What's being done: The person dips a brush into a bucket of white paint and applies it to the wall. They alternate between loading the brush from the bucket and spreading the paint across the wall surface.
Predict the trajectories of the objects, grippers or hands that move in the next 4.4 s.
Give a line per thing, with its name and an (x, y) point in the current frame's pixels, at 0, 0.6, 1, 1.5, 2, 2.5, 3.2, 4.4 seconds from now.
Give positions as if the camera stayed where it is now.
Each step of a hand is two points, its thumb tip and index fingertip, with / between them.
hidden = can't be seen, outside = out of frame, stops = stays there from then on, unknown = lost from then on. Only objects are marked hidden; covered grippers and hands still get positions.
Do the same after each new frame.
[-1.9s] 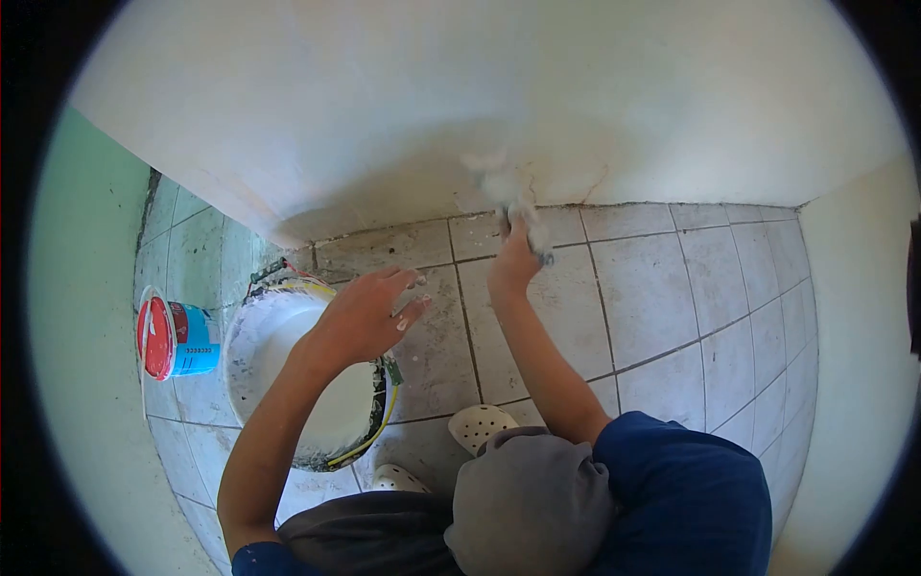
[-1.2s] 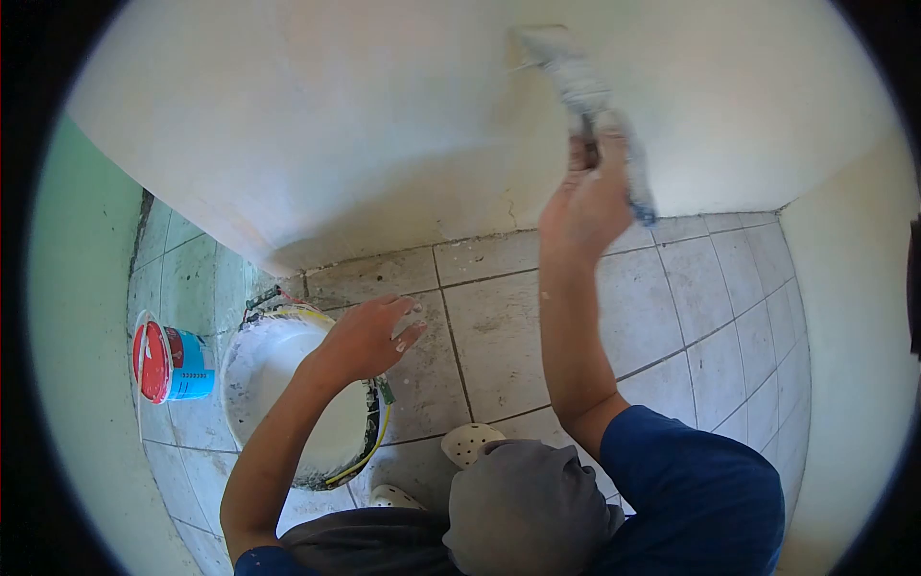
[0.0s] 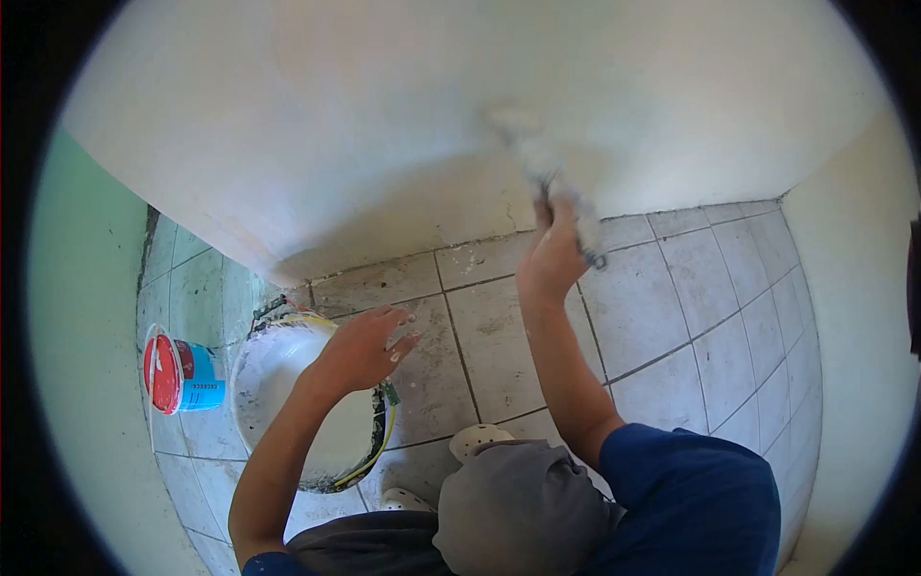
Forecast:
paint-covered brush: (545, 173) (533, 229) (635, 111) (577, 201) (584, 201) (704, 90) (482, 267) (446, 237)
left hand: (415, 341)/(408, 321) (421, 344)/(414, 322) (437, 339)/(429, 318) (438, 341)/(431, 320) (473, 325)/(464, 300) (467, 322)/(459, 297) (432, 352)/(424, 330) (412, 349)/(405, 325)
right hand: (563, 192)/(564, 184) (532, 229)/(538, 223) (650, 123)/(657, 116) (589, 196)/(589, 194) (592, 206)/(589, 205) (718, 97)/(721, 93) (480, 265)/(483, 267) (451, 249)/(457, 247)

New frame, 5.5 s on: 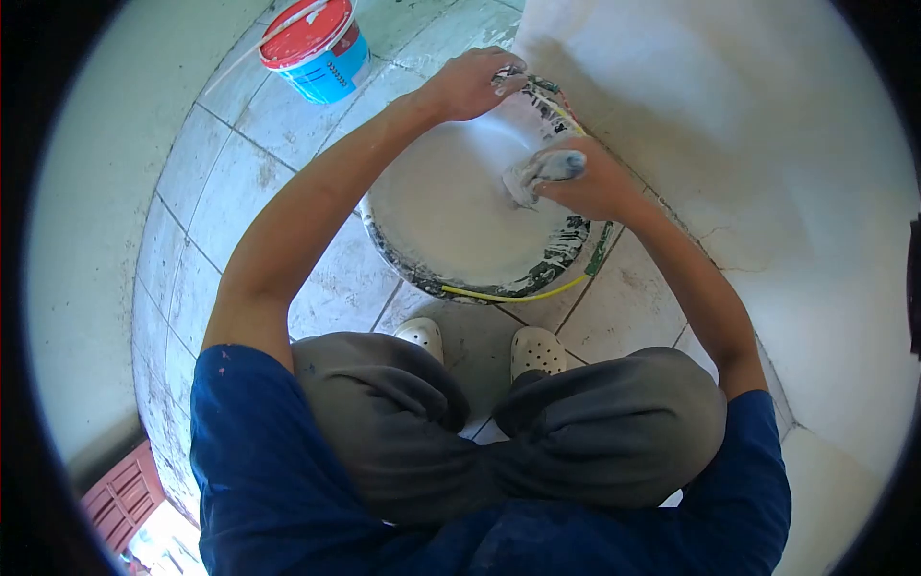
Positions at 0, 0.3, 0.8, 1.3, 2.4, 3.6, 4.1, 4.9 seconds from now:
paint-covered brush: (541, 173) (530, 185) (609, 192) (631, 227) (689, 186) (659, 171) (679, 167) (671, 224)
large paint bucket with yellow handle: (482, 194) (482, 194) (482, 194) (488, 194) (461, 213) stops
left hand: (520, 81)/(520, 69) (528, 93)/(519, 78) (536, 93)/(518, 81) (537, 92)/(524, 78) (499, 89)/(484, 83) stops
right hand: (538, 192)/(529, 175) (534, 195)/(532, 180) (640, 204)/(631, 190) (653, 245)/(647, 232) (692, 183)/(690, 179) (663, 181)/(660, 177) (685, 178)/(684, 174) (672, 217)/(678, 219)

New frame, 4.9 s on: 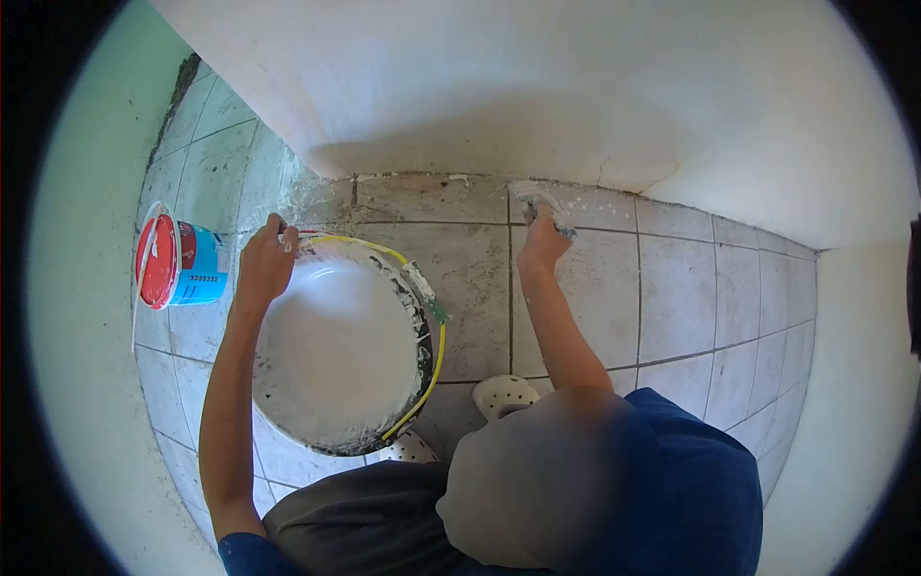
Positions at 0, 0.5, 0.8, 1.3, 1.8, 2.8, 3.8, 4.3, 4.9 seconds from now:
paint-covered brush: (543, 207) (495, 186) (432, 183) (509, 210) (571, 123) (498, 199) (368, 289) (456, 292) (464, 236)
right hand: (537, 201)/(547, 196) (496, 182)/(505, 189) (432, 178)/(444, 181) (506, 202)/(508, 199) (582, 139)/(587, 127) (493, 197)/(496, 189) (389, 285)/(379, 276) (490, 295)/(482, 285) (507, 239)/(492, 227)

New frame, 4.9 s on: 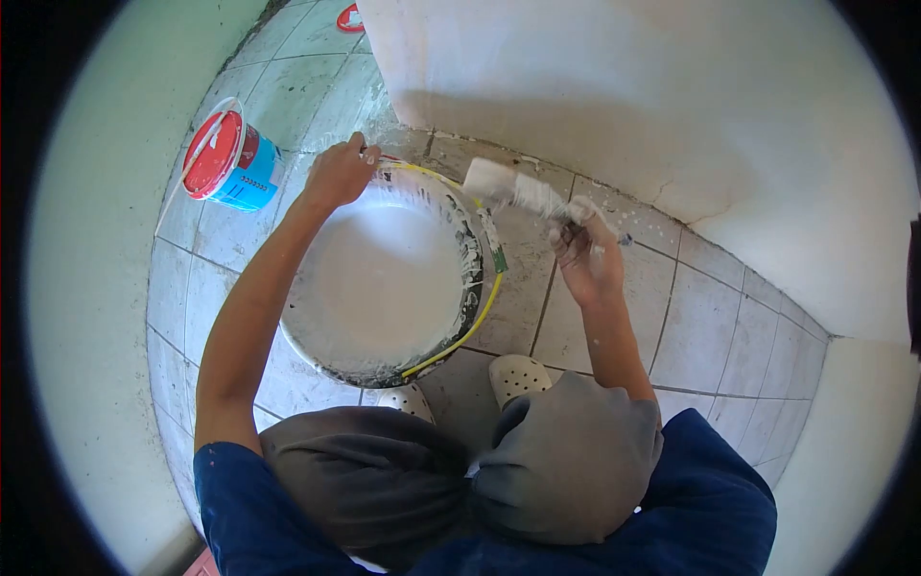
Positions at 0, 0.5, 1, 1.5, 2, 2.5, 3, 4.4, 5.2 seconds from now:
paint-covered brush: (544, 200) (459, 138) (550, 177) (580, 174) (540, 164) (587, 187) (634, 208) (507, 108) (451, 121)
right hand: (582, 214)/(570, 200) (458, 137)/(457, 133) (549, 166)/(550, 165) (582, 169)/(588, 168) (543, 166)/(552, 173) (587, 186)/(595, 188) (641, 203)/(644, 200) (521, 107)/(524, 102) (453, 116)/(456, 113)

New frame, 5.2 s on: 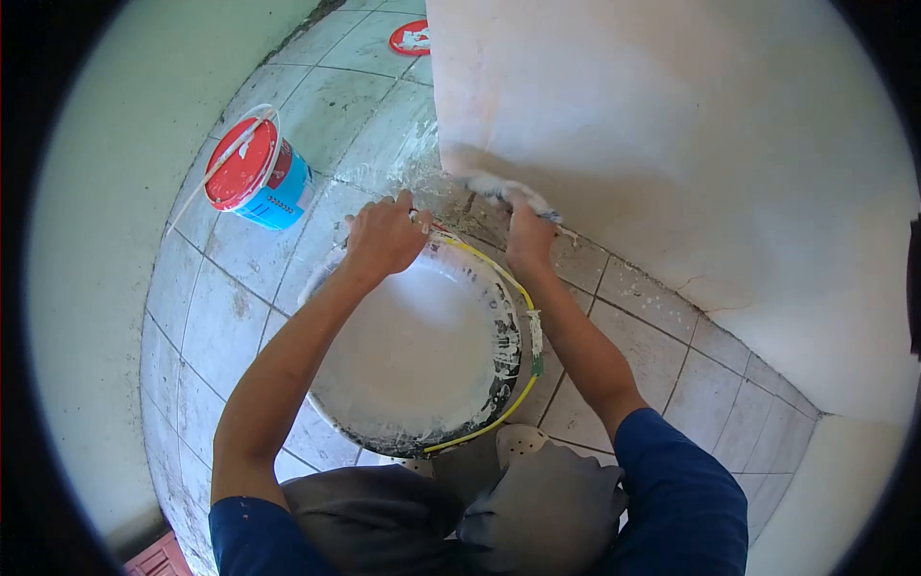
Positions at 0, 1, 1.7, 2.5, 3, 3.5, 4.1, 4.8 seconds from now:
paint-covered brush: (507, 193) (449, 201) (459, 186) (453, 143) hidden (609, 132) (647, 245) (731, 223)
left hand: (418, 215)/(402, 211) (423, 216)/(403, 210) (428, 216)/(409, 207) (484, 244)/(479, 216) (531, 283)/(534, 272) (549, 338)/(556, 327) (569, 361)/(580, 352) (576, 374)/(588, 368)
right hand: (511, 189)/(513, 185) (462, 204)/(460, 198) (463, 192)/(447, 174) (462, 158)/(443, 137) unknown

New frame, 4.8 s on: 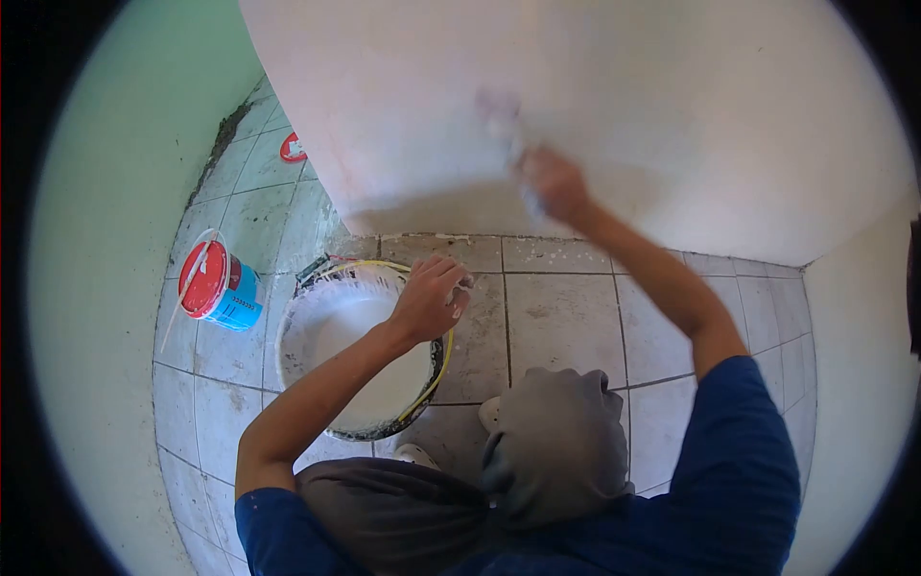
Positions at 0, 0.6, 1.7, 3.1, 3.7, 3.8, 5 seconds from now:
paint-covered brush: (514, 147) (671, 41) (591, 216) (386, 324) (448, 268) (480, 249) (703, 57)
left hand: (460, 295)/(464, 286) (481, 280)/(487, 270) (546, 222)/(551, 202) (338, 249)/(344, 246) (342, 228)/(352, 226) (346, 220)/(359, 219) (485, 225)/(483, 219)
right hand: (525, 175)/(518, 166) (662, 50)/(659, 34) (596, 239)/(587, 227) (392, 334)/(385, 319) (479, 249)/(471, 245) (514, 229)/(505, 226) (707, 82)/(707, 65)

